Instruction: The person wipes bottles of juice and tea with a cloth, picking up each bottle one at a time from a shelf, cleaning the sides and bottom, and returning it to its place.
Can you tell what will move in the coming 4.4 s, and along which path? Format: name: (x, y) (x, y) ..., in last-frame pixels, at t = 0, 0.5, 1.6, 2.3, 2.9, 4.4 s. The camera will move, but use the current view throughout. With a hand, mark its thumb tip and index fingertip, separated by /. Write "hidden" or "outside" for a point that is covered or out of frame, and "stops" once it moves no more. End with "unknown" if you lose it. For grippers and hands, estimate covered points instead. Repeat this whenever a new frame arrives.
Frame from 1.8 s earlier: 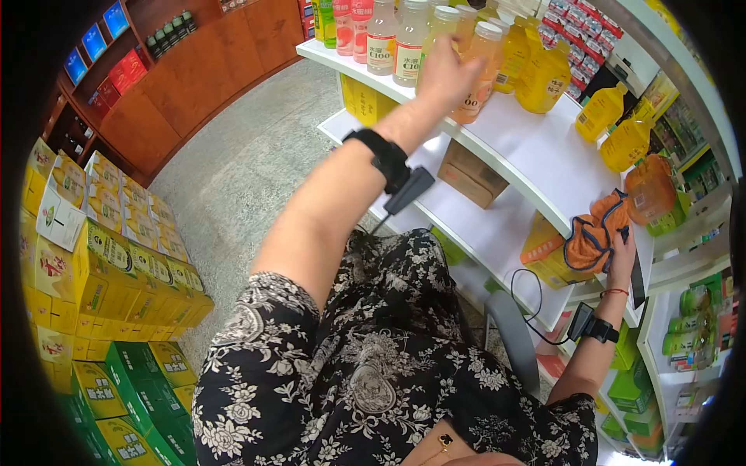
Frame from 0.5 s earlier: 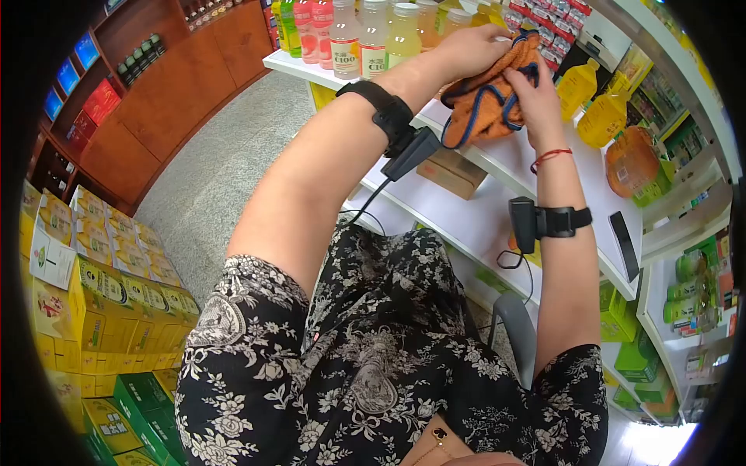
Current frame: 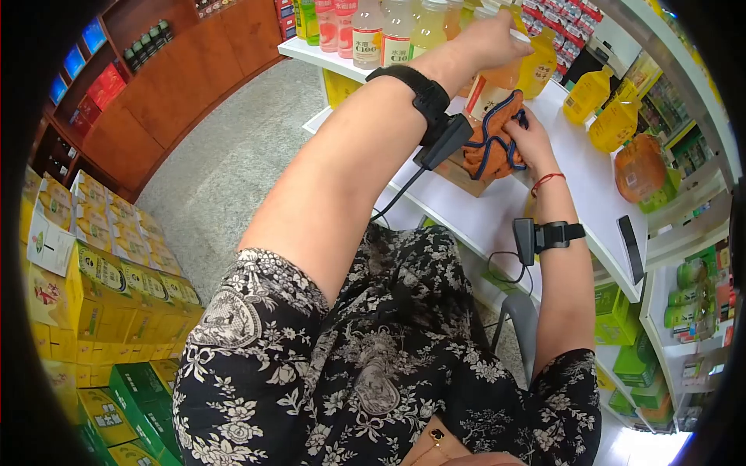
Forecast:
orange cloth with blue trim: (494, 140) (500, 104) (490, 118) (480, 120) (472, 113) (470, 106)
orange C100 juice bottle: (494, 84) hidden (486, 72) (489, 69) (488, 62) (486, 59)
left hand: (531, 55)/(514, 29) (524, 44)/(510, 29) (515, 42)/(495, 20) (513, 40)/(501, 23) (510, 40)/(478, 13) (507, 35)/(481, 20)
right hand: (507, 121)/(511, 108) (514, 79)/(529, 62) (505, 97)/(513, 82) (490, 109)/(504, 95) (482, 100)/(503, 83) (478, 96)/(502, 80)

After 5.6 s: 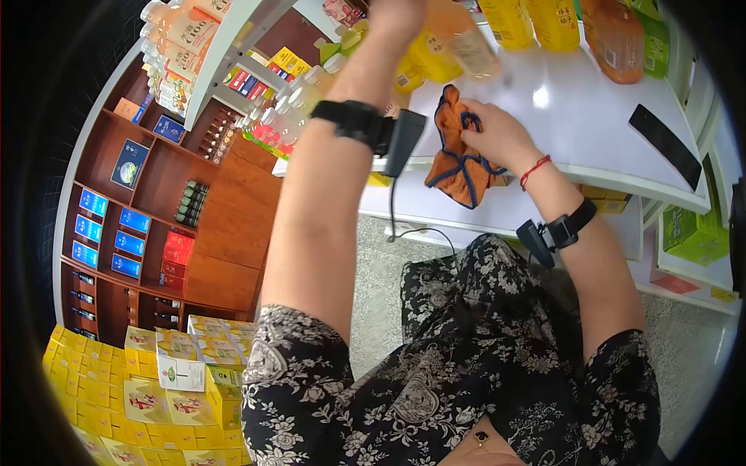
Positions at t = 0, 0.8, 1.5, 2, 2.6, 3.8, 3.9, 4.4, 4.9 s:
orange cloth with blue trim: (462, 151) (466, 180) (465, 152) (470, 150) (433, 108) (459, 145) (457, 134) (453, 145) (434, 126)
orange C100 juice bottle: (464, 40) (547, 46) (555, 46) stops
orange C100 juice bottle: hidden (359, 95) (370, 99) (398, 114) hidden (408, 110) (405, 106) (403, 107) (389, 107)
left hand: outside (538, 7)/outside (360, 65)/(336, 58) (391, 60)/(373, 55) (391, 49)/(389, 58) (398, 57)/(391, 50) (396, 57)/(390, 51) (402, 58)/(373, 57) (387, 58)/(378, 50)
right hand: (467, 131)/(466, 103) (464, 140)/(460, 115) (472, 130)/(469, 102) (475, 126)/(471, 101) (420, 72)/(427, 38) (452, 114)/(457, 92) (446, 102)/(451, 76) (448, 123)/(453, 99) (427, 101)/(435, 69)

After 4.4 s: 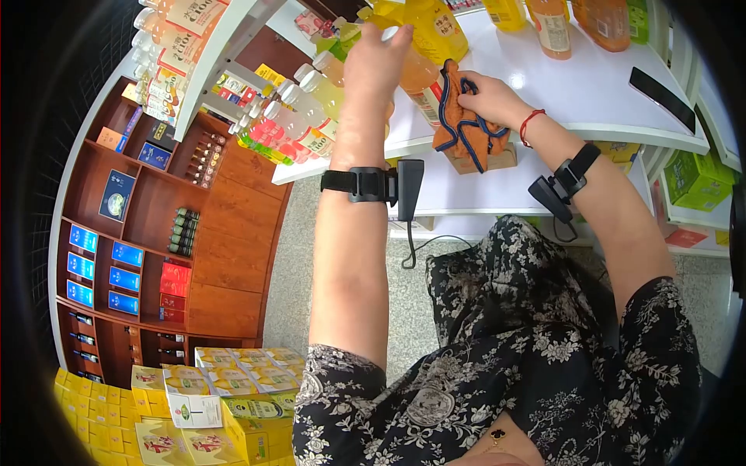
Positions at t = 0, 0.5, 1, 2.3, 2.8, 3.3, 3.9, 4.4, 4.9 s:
orange cloth with blue trim: (466, 121) (449, 101) (434, 88) (452, 106) (459, 124) (465, 124) (466, 117) (463, 124) (482, 138)
orange C100 juice bottle: (421, 77) (408, 75) (398, 79) (409, 80) (415, 83) (416, 85) (419, 74) (481, 8) (513, 14)
left hand: (412, 29)/(377, 35) (399, 29)/(383, 27) (403, 30)/(373, 42) (404, 36)/(368, 49) (401, 35)/(366, 51) (402, 35)/(367, 51) (404, 33)/(376, 38) outside outside
right hand: (460, 98)/(459, 75) (439, 74)/(441, 43) (426, 63)/(426, 31) (444, 80)/(442, 50) (456, 105)/(449, 80) (462, 94)/(451, 64) (474, 100)/(469, 75) (472, 109)/(464, 79) (466, 102)/(465, 94)

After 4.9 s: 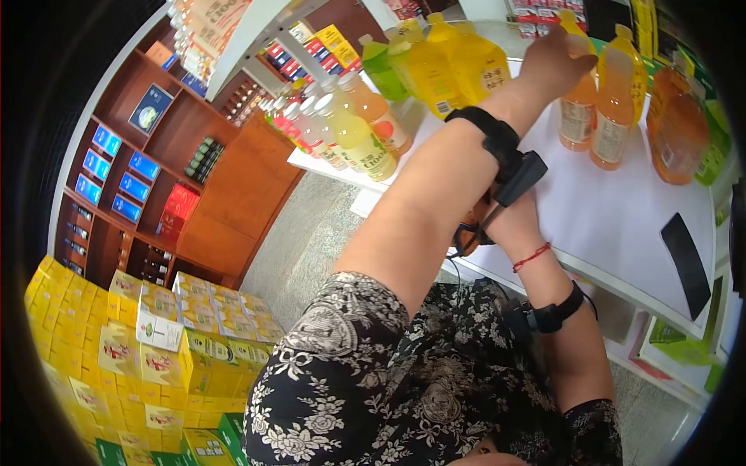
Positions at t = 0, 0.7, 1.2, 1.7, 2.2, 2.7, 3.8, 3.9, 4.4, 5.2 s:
orange cloth with blue trim: (472, 231) (465, 200) (473, 199) (480, 192) (454, 162) (465, 190) (436, 174) (449, 194) (416, 162) (417, 164)
pale yellow C100 juice bottle: (359, 141) (359, 141) (354, 151) (418, 156) (410, 151) (421, 152) (394, 147) (399, 156) hidden hidden
left hand: (595, 66)/(562, 39) (323, 93)/(306, 86) (348, 99)/(338, 91) (423, 98)/(403, 83) (425, 100)/(412, 75) (425, 95)/(408, 78) (400, 92)/(390, 79) (396, 91)/(385, 81) (398, 93)/(373, 86) (397, 94)/(377, 86)
right hand: (474, 188)/(479, 177) (479, 187)/(486, 152) (486, 183)/(493, 151) (497, 170)/(506, 139) (455, 134)/(471, 97) (471, 157)/(481, 134) (439, 150)/(456, 112) (451, 167)/(467, 137) (417, 136)/(431, 92) (414, 140)/(431, 96)

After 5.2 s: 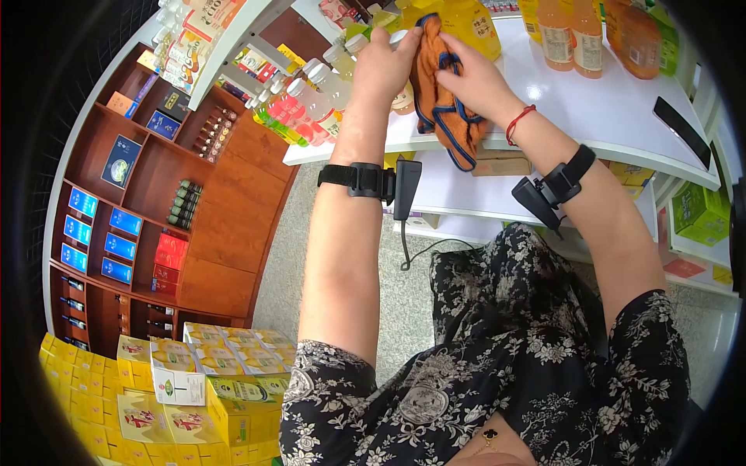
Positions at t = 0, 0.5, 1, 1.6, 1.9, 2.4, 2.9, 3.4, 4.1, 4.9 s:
orange cloth with blue trim: (444, 96) (459, 110) (465, 128) (456, 116) (465, 123) (465, 127) (504, 124) (501, 123) stops
pale yellow C100 juice bottle: hidden (421, 83) (428, 85) (419, 82) (426, 84) (427, 86) (433, 92) (429, 51) (509, 25) (513, 24)
left hand: (417, 34)/(388, 39) (418, 34)/(382, 42) (417, 35)/(383, 46) (412, 35)/(383, 43) (413, 36)/(385, 42) (416, 36)/(385, 46) (416, 40)/(385, 46) (409, 4)/(381, 12) outside (388, 15)/(370, 8)
right hand: (440, 72)/(443, 36) (452, 85)/(452, 61) (461, 110)/(466, 83) (450, 95)/(456, 64) (460, 99)/(460, 73) (462, 103)/(460, 73) (511, 97)/(511, 73) (506, 105)/(504, 81) stops

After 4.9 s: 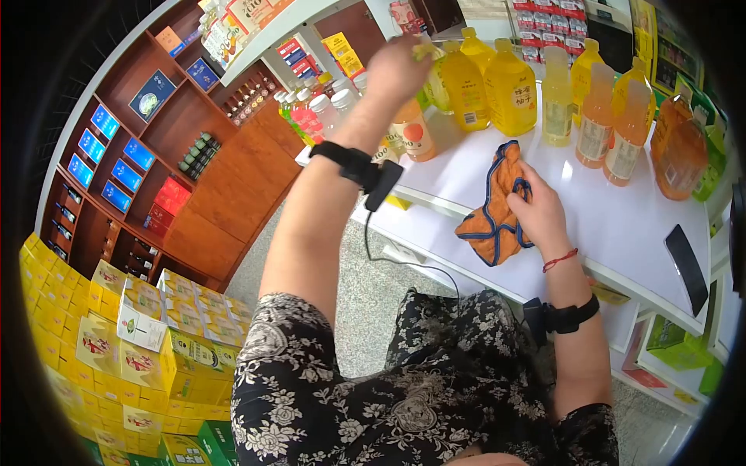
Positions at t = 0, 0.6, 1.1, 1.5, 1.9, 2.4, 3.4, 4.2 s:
orange cloth with blue trim: (498, 210) (502, 210) (507, 207) (509, 207) (478, 162) (488, 200) (471, 172) (465, 175)
orange C100 juice bottle: (411, 126) (406, 133) (452, 174) (452, 181) (442, 166) (451, 174) (432, 175) hidden
left hand: (432, 60)/(417, 44) (408, 88)/(387, 78) (461, 111)/(435, 85) (459, 106)/(436, 94) (465, 97)/(446, 91) (459, 98)/(447, 83) (463, 99)/(447, 84) (459, 100)/(429, 88)
right hand: (514, 195)/(520, 164) (517, 192)/(524, 162) (526, 186)/(530, 159) (525, 186)/(530, 160) (476, 127)/(488, 92) (495, 168)/(500, 144) (477, 138)/(490, 103) (467, 146)/(483, 104)

